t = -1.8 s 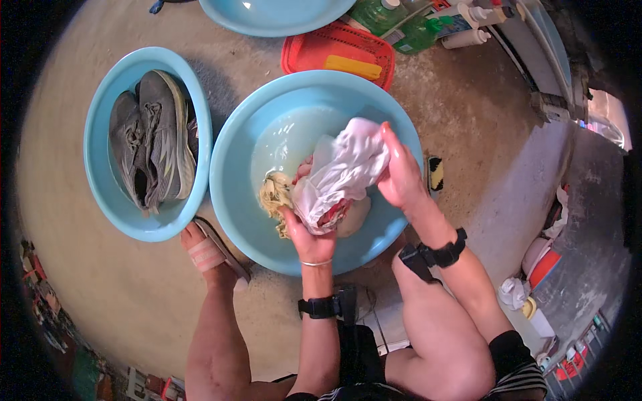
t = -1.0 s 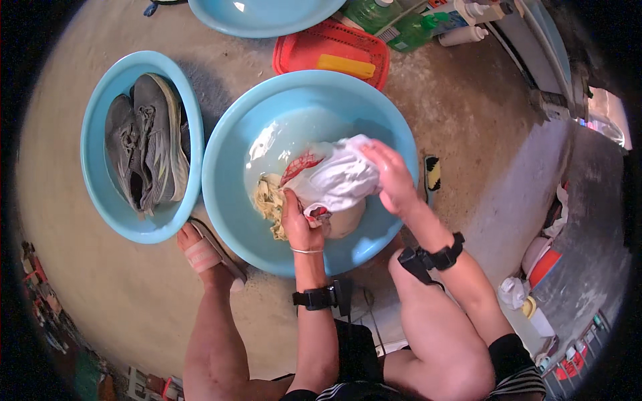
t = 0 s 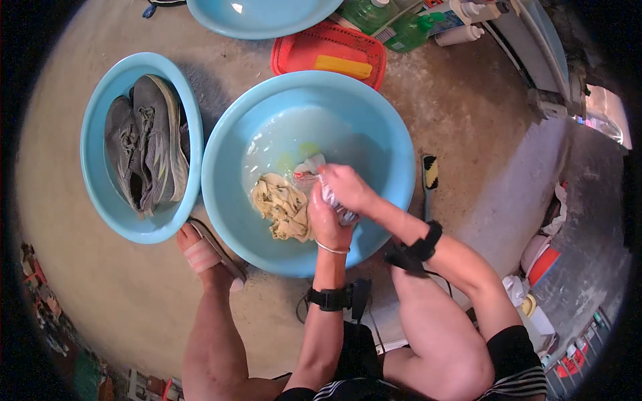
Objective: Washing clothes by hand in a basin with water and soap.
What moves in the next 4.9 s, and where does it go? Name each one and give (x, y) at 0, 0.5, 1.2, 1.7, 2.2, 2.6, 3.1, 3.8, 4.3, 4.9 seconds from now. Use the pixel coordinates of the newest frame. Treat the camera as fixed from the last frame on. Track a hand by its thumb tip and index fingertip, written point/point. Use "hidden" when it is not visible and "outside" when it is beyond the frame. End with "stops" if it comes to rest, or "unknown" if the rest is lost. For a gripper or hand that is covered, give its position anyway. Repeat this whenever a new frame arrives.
white garment with red trim: (326, 190) (329, 183) (311, 181) (317, 202) (328, 182) (327, 201) (308, 194) (303, 181) (296, 183) (304, 187)
left hand: (310, 184)/(324, 176) (299, 175)/(321, 162) (283, 180)/(285, 167) (306, 184)/(322, 179) (313, 181)/(319, 173) (272, 184)/(293, 157) (312, 194)/(325, 170) (295, 190)/(314, 168) (288, 195)/(305, 171) (276, 196)/(291, 175)
right hand: (316, 177)/(313, 185) (320, 138)/(312, 151) (337, 158)/(325, 156) (309, 186)/(316, 186) (340, 145)/(329, 150) (331, 181)/(326, 194) (312, 178)/(314, 163) (303, 182)/(299, 170) (303, 193)/(300, 170) (323, 165)/(310, 171)

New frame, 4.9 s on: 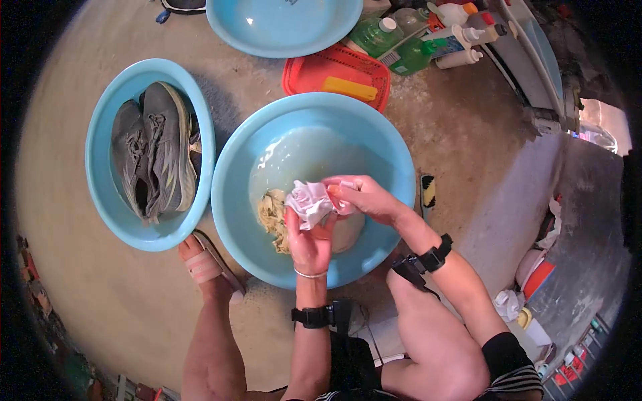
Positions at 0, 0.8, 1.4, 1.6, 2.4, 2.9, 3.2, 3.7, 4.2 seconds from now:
white garment with red trim: (314, 202) (309, 211) (309, 220) (320, 209) (332, 221) (292, 164) (299, 160) (322, 148) (301, 158)
yellow patterned garment: (274, 218) (274, 218) (274, 218) (274, 218) (274, 218) (284, 219) (285, 211) (278, 210) (276, 202)
left hand: (287, 208)/(302, 189) (317, 206)/(321, 202) (302, 204)/(307, 198) (324, 209)/(325, 208) (310, 205)/(326, 206) (267, 214)/(251, 207) (282, 223)/(265, 213) (248, 208)/(252, 208) (296, 226)/(274, 212)
right hand: (334, 182)/(321, 186) (310, 212)/(318, 208) (304, 230)/(306, 218) (314, 209)/(322, 211) (310, 195)/(323, 204) (338, 175)/(334, 153) (328, 185)/(313, 174) (340, 182)/(333, 165) (321, 194)/(308, 180)

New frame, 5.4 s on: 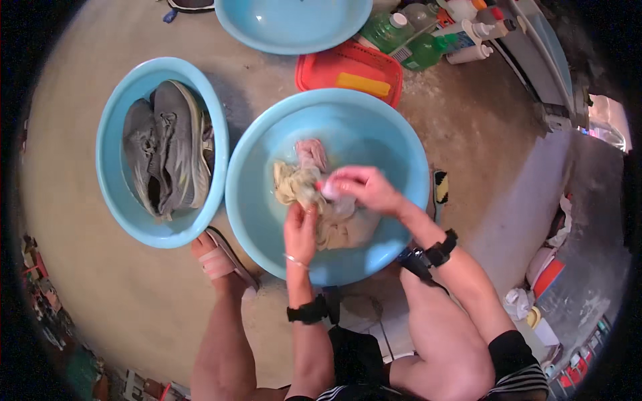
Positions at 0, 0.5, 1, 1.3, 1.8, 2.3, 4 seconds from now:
white garment with red trim: (323, 175) (322, 168) (361, 158) (353, 150) (349, 168) (328, 149) (321, 194)
yellow patterned garment: (296, 186) (288, 172) (288, 172) (288, 172) (306, 193) (303, 182) hidden
left hand: (310, 207)/(302, 199) (306, 197)/(282, 188) (286, 209)/(276, 203) (313, 212)/(297, 196) (310, 205)/(302, 187) (315, 206)/(288, 193) (323, 193)/(326, 186)
right hand: (339, 195)/(331, 187) (333, 192)/(323, 170) (377, 168)/(372, 164) (359, 191)/(351, 178) (379, 163)/(368, 157) (341, 189)/(329, 162) (321, 201)/(332, 186)

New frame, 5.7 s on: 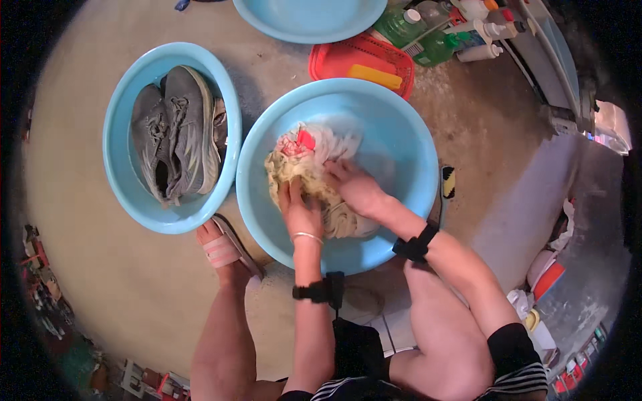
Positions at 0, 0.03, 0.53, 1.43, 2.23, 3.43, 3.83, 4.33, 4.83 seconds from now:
white garment with red trim: (319, 145) (318, 147) (325, 151) (352, 179) (344, 158) (344, 175) (354, 189) (410, 237) (330, 206)
yellow patterned garment: (295, 176) (296, 177) (322, 187) (314, 185) (301, 171) (304, 187) (349, 216) (356, 205) (331, 179)
left hand: (310, 200)/(296, 179) (309, 201)/(294, 180) (317, 205)/(316, 192) (312, 199)/(316, 190) (319, 211)/(312, 199) (308, 201)/(305, 192) (335, 203)/(333, 194) (397, 257)/(399, 232) (315, 192)/(321, 178)
right hand: (344, 185)/(329, 170) (345, 184)/(331, 169) (351, 193)/(341, 183) (355, 177)/(341, 175) (336, 196)/(328, 186) (343, 175)/(335, 174) (365, 194)/(354, 187) (386, 166)/(367, 172) (330, 216)/(332, 189)

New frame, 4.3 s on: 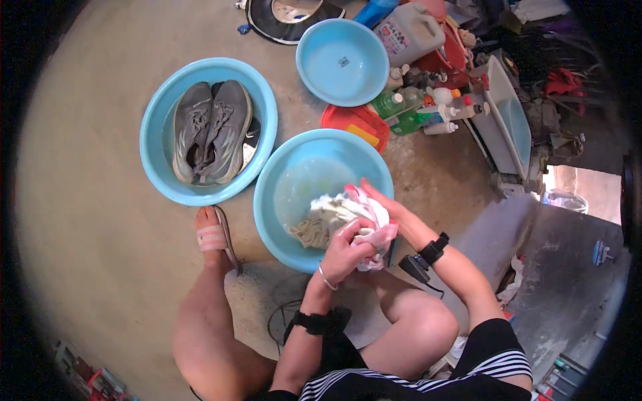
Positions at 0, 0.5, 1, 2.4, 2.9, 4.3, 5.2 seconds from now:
white garment with red trim: (371, 223) (319, 206) (327, 203) (348, 194) (348, 194) (364, 191) (383, 171)
yellow patterned garment: (336, 209) (319, 197) (327, 200) (317, 191) (299, 184) (321, 195) (322, 187)
left hand: (361, 240)/(364, 224) (303, 204)/(308, 196) (326, 204)/(330, 207) (280, 197)/(277, 194) (300, 214)/(299, 197) (310, 178)/(318, 172) (313, 175)/(333, 167)
right hand: (357, 189)/(343, 194) (316, 216)/(319, 200) (330, 204)/(330, 208) (357, 196)/(357, 186) (329, 202)/(325, 187) (349, 188)/(339, 189) (345, 196)/(349, 174)

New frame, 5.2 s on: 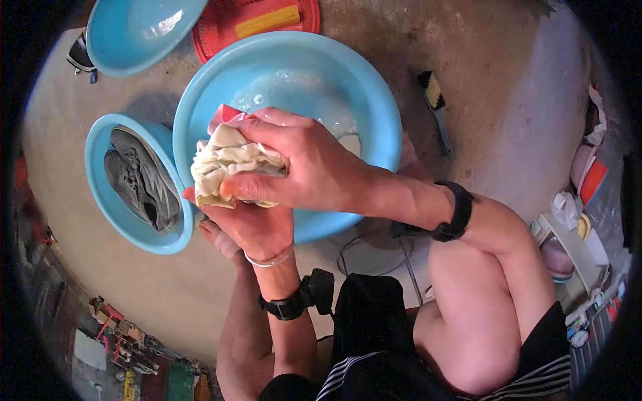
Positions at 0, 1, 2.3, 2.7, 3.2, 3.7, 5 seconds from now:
white garment with red trim: (229, 119) (277, 174) hidden hidden hidden hidden hidden
yellow patterned garment: (233, 166) (262, 162) hidden hidden hidden hidden hidden
plain beige garment: (348, 146) (348, 146) (348, 146) (348, 146) (315, 166) (235, 147) (195, 184)
left hand: (186, 192)/(215, 134) (263, 158)/(253, 148) (223, 165)/(247, 131) (248, 157)/(251, 145) (328, 174)/(305, 159) (237, 177)/(228, 173) (218, 209)/(206, 212)
right hand: (241, 186)/(232, 134) (283, 143)/(289, 146) unknown

